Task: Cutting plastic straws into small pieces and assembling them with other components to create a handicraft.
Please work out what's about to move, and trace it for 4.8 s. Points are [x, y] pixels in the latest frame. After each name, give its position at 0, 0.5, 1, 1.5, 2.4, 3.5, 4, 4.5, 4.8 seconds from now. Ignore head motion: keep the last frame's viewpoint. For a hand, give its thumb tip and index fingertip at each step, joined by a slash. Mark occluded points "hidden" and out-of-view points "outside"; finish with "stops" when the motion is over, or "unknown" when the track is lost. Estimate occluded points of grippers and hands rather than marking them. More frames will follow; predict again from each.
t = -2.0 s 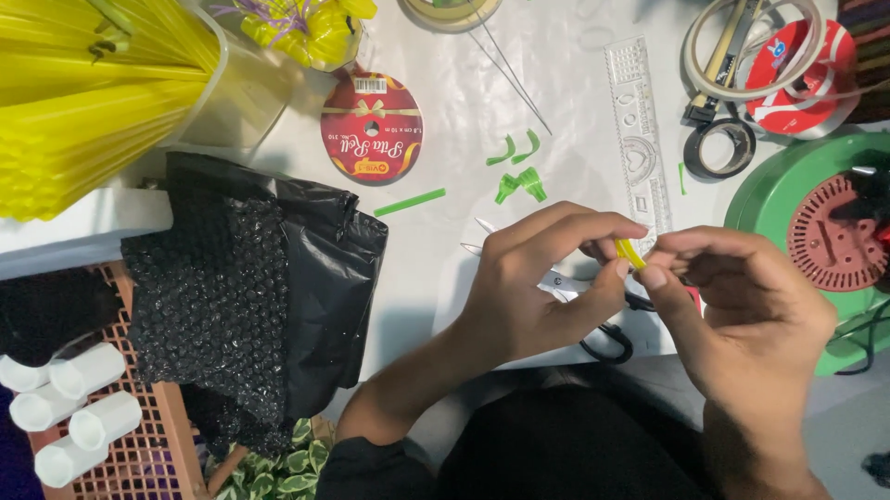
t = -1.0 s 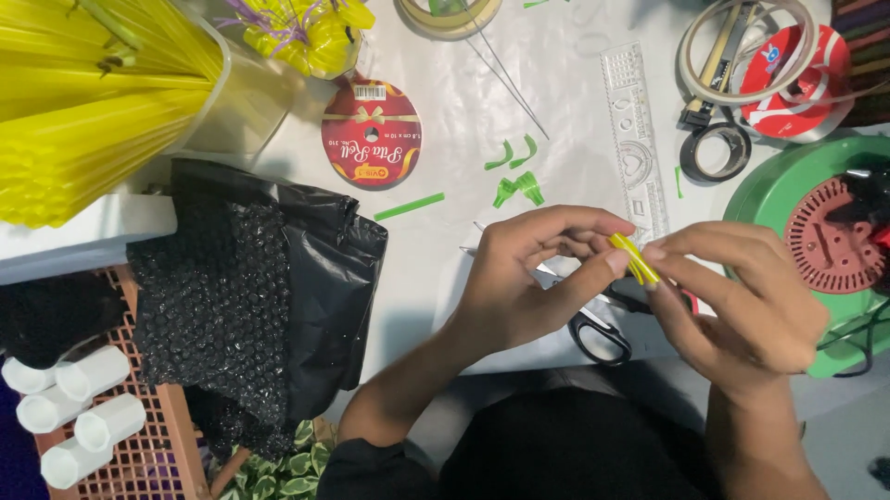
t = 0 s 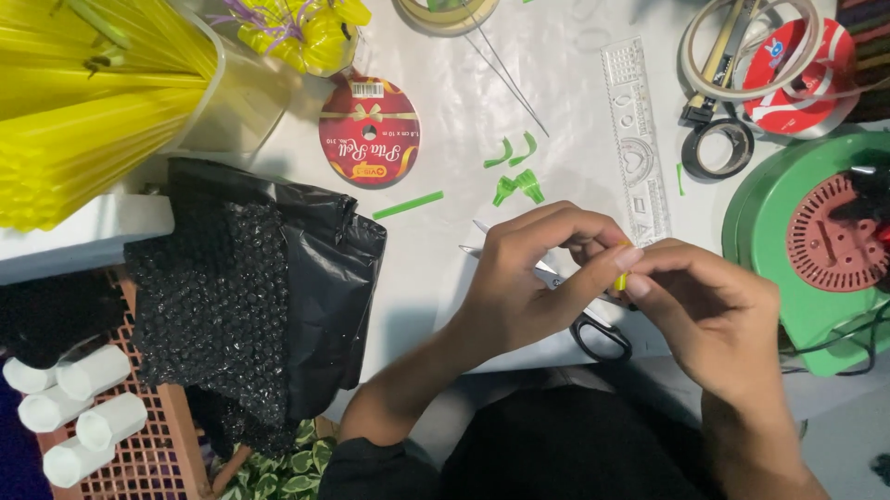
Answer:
short yellow straw piece: [623, 276] [630, 249] [633, 250] [634, 243] [637, 233] [636, 236] [639, 234] [633, 235] [620, 219]
left hand: [629, 257]/[624, 254] [631, 254]/[631, 236] [624, 248]/[625, 253] [622, 244]/[621, 256] [619, 244]/[618, 248] [623, 256]/[622, 253] [619, 246]/[619, 251] [617, 252]/[614, 258] [600, 235]/[601, 246]
right hand: [629, 281]/[624, 275] [636, 264]/[631, 254] [646, 256]/[640, 262] [639, 256]/[636, 259] [635, 254]/[638, 251] [639, 255]/[636, 254] [637, 252]/[641, 249] [633, 257]/[635, 255] [648, 273]/[651, 270]

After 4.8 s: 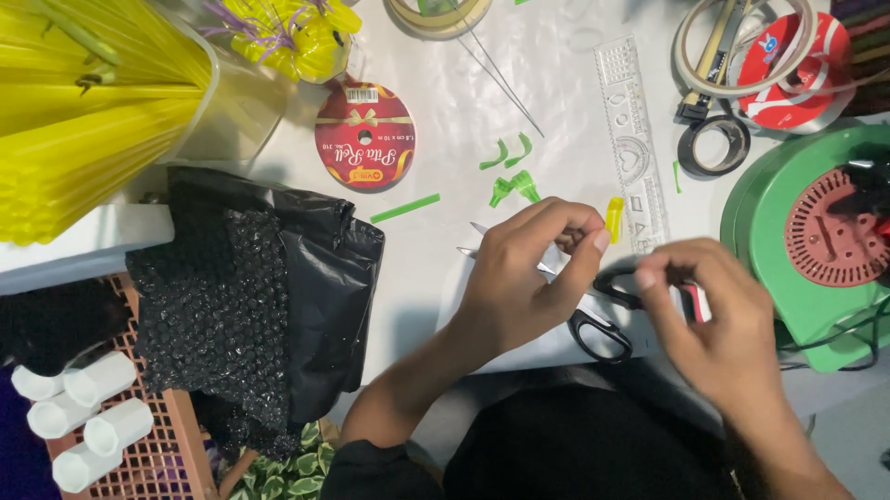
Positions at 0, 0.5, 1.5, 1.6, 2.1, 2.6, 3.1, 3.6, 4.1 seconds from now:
short yellow straw piece: [613, 219] [609, 215] [602, 215] [611, 218] [632, 235] [634, 238] [631, 236] [629, 236] [615, 245]
black-handled scissors: [553, 279] [570, 294] [646, 342] [632, 334] [635, 310] [637, 308] [636, 306] [634, 307] [625, 306]
left hand: [594, 236]/[596, 246] [593, 232]/[592, 241] [587, 233]/[583, 251] [593, 236]/[589, 255] [614, 254]/[604, 268] [618, 261]/[606, 268] [617, 257]/[604, 272] [616, 258]/[605, 270] [602, 238]/[596, 252]
right hand: [645, 272]/[648, 269] [588, 337]/[615, 288] [650, 415]/[630, 399] [643, 411]/[611, 391] [639, 383]/[608, 381] [635, 373]/[620, 377] [632, 369]/[615, 376] [630, 366]/[624, 382] [618, 370]/[612, 381]

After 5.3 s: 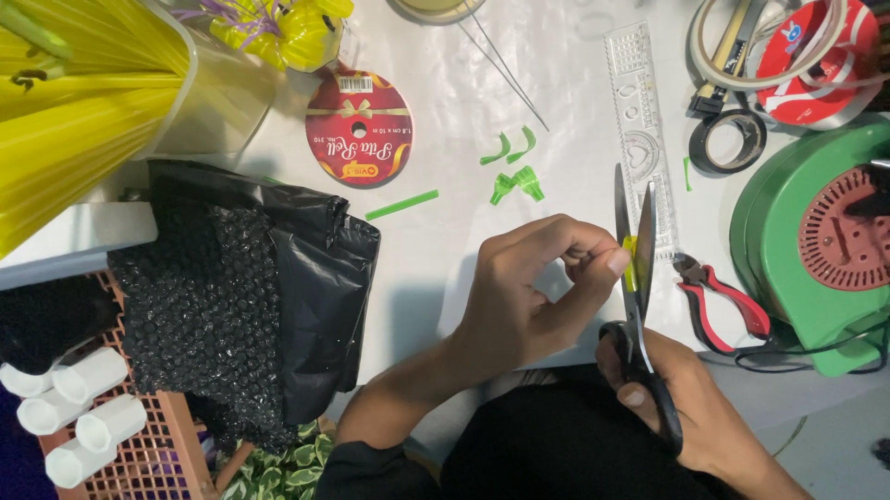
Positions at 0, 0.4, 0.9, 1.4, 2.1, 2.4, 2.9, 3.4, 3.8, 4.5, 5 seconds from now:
right hand: [629, 382]/[619, 388] [625, 381]/[618, 384] [635, 397]/[613, 385] [635, 402]/[613, 392] [632, 395]/[609, 387] [632, 394]/[613, 389] [629, 391]/[609, 387] [632, 389]/[612, 388] [627, 382]/[612, 388] stops

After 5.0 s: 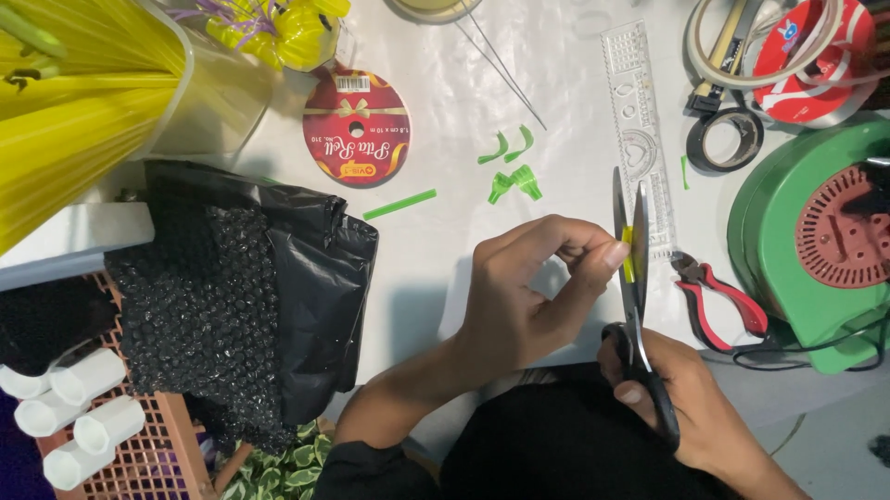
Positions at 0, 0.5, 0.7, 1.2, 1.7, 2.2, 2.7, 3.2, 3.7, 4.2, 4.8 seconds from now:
short yellow straw piece: [629, 254] [629, 255] [631, 248] [634, 246] [620, 254] [618, 260] [620, 264] [610, 245] stops
left hand: [612, 249]/[603, 266] [611, 250]/[603, 267] [619, 264]/[617, 274] [618, 260]/[615, 269] [609, 237]/[599, 227] [600, 236]/[599, 246] [601, 241]/[602, 248] [583, 228]/[585, 236] [592, 231]/[592, 228] [601, 240]/[599, 233] [596, 233]/[596, 235]
right hand: [624, 380]/[619, 387] [616, 380]/[619, 385] [617, 375]/[618, 378] [616, 371]/[620, 375] [607, 376]/[614, 377] [611, 377]/[614, 377] [623, 379]/[616, 388] [640, 389]/[620, 390] [634, 396]/[622, 393] [634, 389]/[624, 391] [634, 368]/[617, 374]

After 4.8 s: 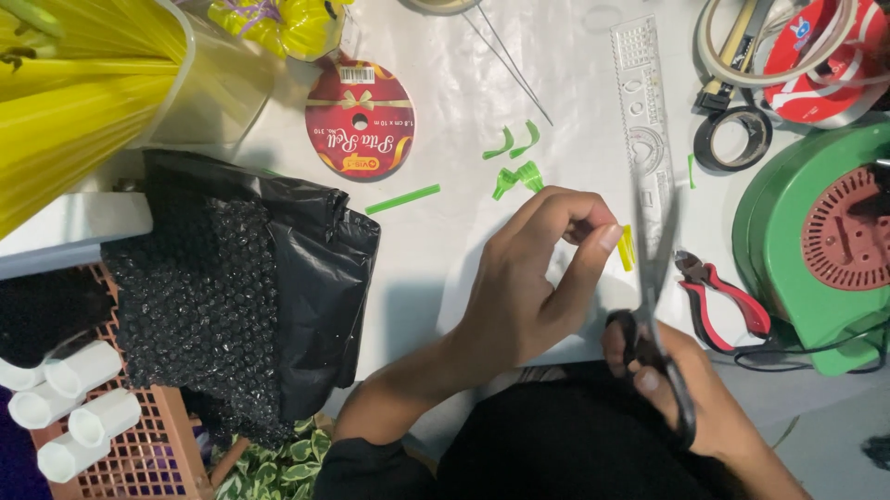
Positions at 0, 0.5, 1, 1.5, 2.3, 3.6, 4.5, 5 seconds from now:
short yellow straw piece: [624, 249] [629, 301] [641, 271] [638, 263] [636, 267] [619, 225] [635, 236] [635, 235]
black-handled scissors: [649, 312] [768, 275] [780, 256] [786, 242] [773, 242] [627, 341] [629, 314] [628, 314]
left hand: [606, 231]/[605, 233] [635, 280]/[627, 283] [634, 277]/[626, 277] [624, 276]/[623, 282] [623, 282]/[619, 285] [600, 234]/[595, 252] [618, 248]/[611, 252] [619, 247]/[614, 250]
right hand: [638, 368]/[620, 374] [649, 292]/[676, 291] [646, 270]/[687, 270] [645, 262]/[686, 261] [644, 267]/[682, 265] [625, 394]/[602, 397] [623, 372]/[593, 375] [621, 372]/[590, 375]

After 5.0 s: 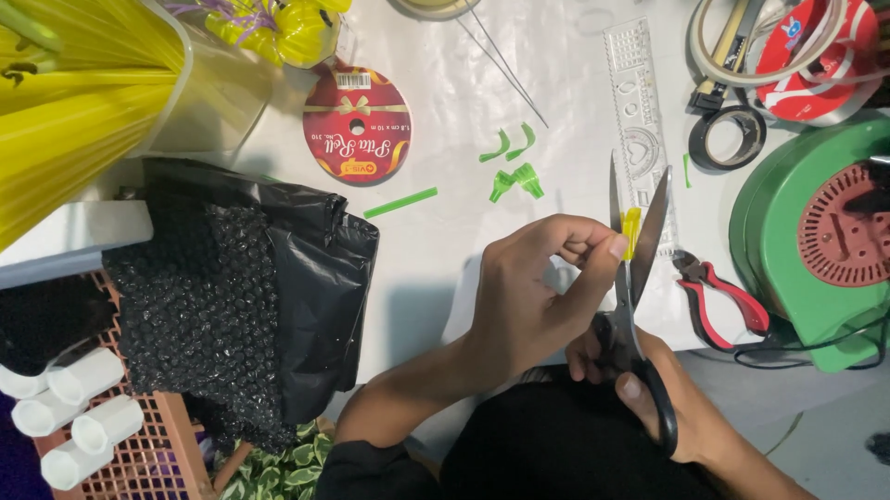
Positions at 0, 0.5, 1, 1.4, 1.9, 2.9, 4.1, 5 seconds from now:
short yellow straw piece: [630, 233] [628, 226] [632, 232] [644, 247] [651, 250] [620, 221] stops
black-handled scissors: [626, 312] [622, 314] [628, 310] [770, 267] [802, 237] [709, 275] [623, 308] [620, 305]
left hand: [615, 246]/[610, 249] [614, 243]/[607, 248] [615, 245]/[610, 247] [625, 262]/[620, 256] [634, 265]/[626, 272] [601, 230]/[602, 246] [612, 240]/[610, 246] [609, 241]/[604, 246]
right hand: [619, 370]/[590, 374] [615, 375]/[591, 370] [620, 369]/[597, 371] [654, 302]/[681, 289] [661, 263]/[700, 257] [659, 345]/[671, 344] [622, 370]/[593, 366] [616, 361]/[601, 365]

